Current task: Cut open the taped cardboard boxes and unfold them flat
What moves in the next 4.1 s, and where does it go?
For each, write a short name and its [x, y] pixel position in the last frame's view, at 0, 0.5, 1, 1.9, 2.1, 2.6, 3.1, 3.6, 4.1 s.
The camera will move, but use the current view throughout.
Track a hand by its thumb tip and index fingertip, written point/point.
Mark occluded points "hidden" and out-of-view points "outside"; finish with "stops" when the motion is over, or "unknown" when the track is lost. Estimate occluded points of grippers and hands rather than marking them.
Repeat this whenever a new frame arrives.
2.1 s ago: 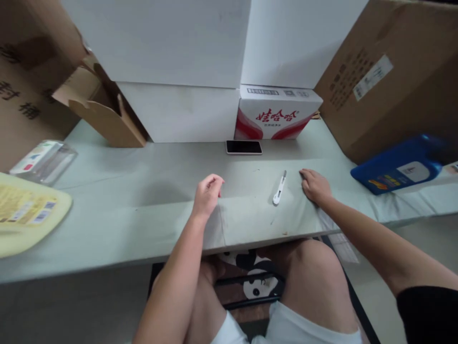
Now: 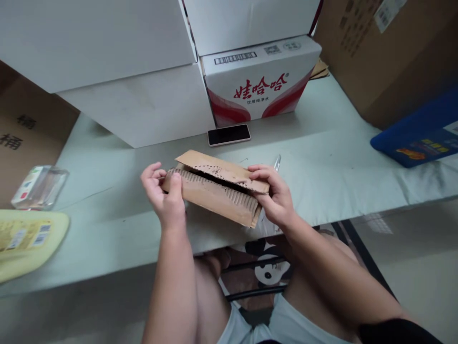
small brown cardboard box: [217, 188] [226, 178] [187, 152] [211, 192] [212, 193] [209, 195] [203, 196] stops
white utility knife: [277, 164] [277, 164] [277, 164] [277, 164] [273, 175] [301, 164] [278, 196] [279, 196] [281, 209]
left hand: [176, 175]/[161, 167] [177, 178]/[184, 170] unknown
right hand: [255, 189]/[251, 180] [259, 190]/[254, 175] [240, 200]/[224, 182] [252, 177]/[246, 174] [264, 178]/[268, 171] [275, 173]/[269, 159] [254, 200]/[247, 201] [250, 190]/[258, 204] [245, 195]/[255, 217]

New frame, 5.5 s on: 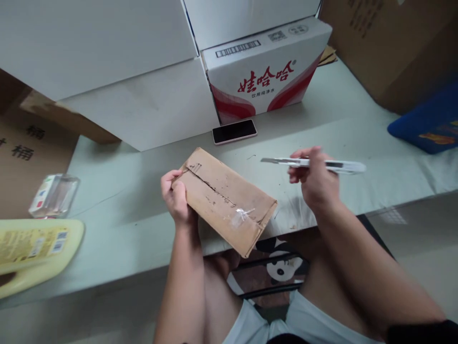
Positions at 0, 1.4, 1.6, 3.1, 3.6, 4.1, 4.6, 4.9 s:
small brown cardboard box: [225, 201] [231, 200] [232, 201] hidden [219, 193] [242, 156] stops
white utility knife: [315, 164] [313, 198] [316, 195] [277, 165] stops
left hand: [180, 181]/[180, 175] [190, 179]/[185, 177] [189, 179]/[184, 178] unknown
right hand: [312, 144]/[295, 161] [290, 184]/[281, 209] [295, 180]/[288, 206] [263, 182]/[253, 189] [256, 215]/[247, 177] [257, 183]/[257, 178] [261, 175]/[264, 170] [263, 174]/[266, 167]

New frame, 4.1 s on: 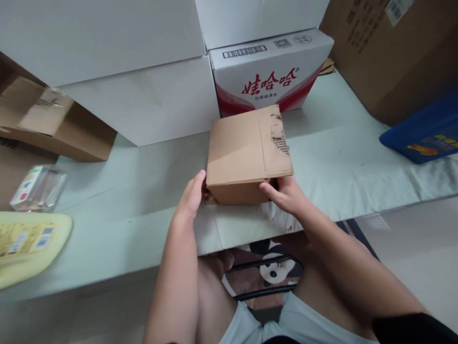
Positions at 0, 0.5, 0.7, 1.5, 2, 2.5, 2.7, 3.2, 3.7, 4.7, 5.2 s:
small brown cardboard box: [245, 156] [240, 156] [241, 156] [223, 182] [209, 155] [337, 135] [417, 123] [330, 66] stops
small brown cardboard box: [63, 124] [63, 124] [63, 124] [63, 124] [63, 124] [63, 124] [63, 124] [63, 124] [63, 124] [121, 167] [156, 193]
left hand: [204, 169]/[210, 181] [186, 167]/[201, 163] [178, 168]/[193, 161] unknown
right hand: [259, 183]/[258, 178] [262, 175]/[265, 171] [265, 174]/[267, 168] [289, 168]/[274, 175] [276, 173]/[273, 177] unknown

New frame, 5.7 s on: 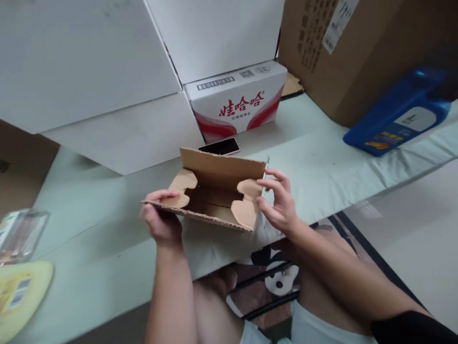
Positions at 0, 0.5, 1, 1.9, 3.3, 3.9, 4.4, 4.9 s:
small brown cardboard box: [213, 193] [228, 198] [200, 169] [219, 199] [222, 198] [222, 199] [207, 197] [218, 199]
white utility knife: [266, 166] [266, 166] [266, 166] [266, 166] [285, 225] [290, 229] [281, 180] [258, 188]
left hand: [141, 205]/[167, 198] [183, 190]/[188, 182] unknown
right hand: [257, 197]/[256, 185] [272, 201]/[257, 193] [247, 220]/[232, 194] [258, 192]/[246, 185] [287, 232]/[271, 226] [282, 230]/[263, 227] [276, 194]/[272, 179] [259, 215]/[248, 187]

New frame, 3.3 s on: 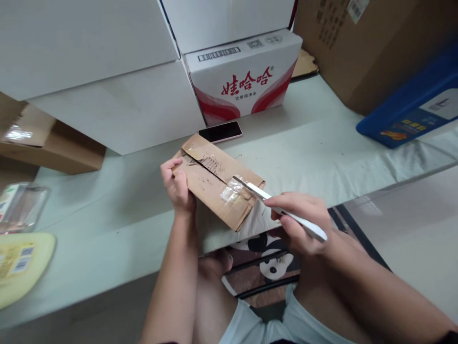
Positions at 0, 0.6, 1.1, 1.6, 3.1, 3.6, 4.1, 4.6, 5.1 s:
small brown cardboard box: [218, 182] [219, 181] [203, 180] [211, 177] [225, 169] [209, 179] [230, 180] [403, 42] [300, 67]
white utility knife: [283, 208] [288, 213] [282, 165] [258, 173] stops
left hand: [179, 171]/[182, 165] [178, 174]/[181, 167] [155, 171]/[160, 167] unknown
right hand: [285, 217]/[267, 210] [278, 214]/[259, 211] [276, 179]/[273, 164] [256, 200]/[246, 170] [273, 174]/[270, 183] [280, 167]/[278, 162] [287, 192]/[290, 202] [399, 90]/[416, 88] [240, 168]/[242, 167]

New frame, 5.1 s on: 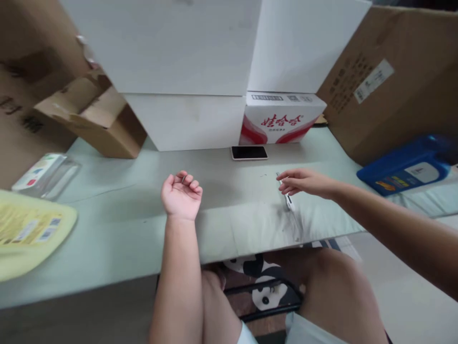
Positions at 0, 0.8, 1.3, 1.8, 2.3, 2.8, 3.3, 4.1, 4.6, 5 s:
small brown cardboard box: [100, 119] [112, 122] [184, 189] [236, 191] [260, 188] [261, 194] [248, 163] [264, 177] [239, 196] [234, 199]
left hand: [173, 175]/[182, 176] [131, 190]/[132, 191] [104, 206]/[115, 203] unknown
right hand: [277, 183]/[277, 182] [106, 156]/[95, 145] [219, 192]/[227, 187] [290, 201]/[286, 196] [305, 191]/[313, 174] [311, 194]/[298, 182] [290, 203]/[280, 178] [298, 193]/[291, 184] [284, 208]/[272, 193] [287, 195]/[289, 186]

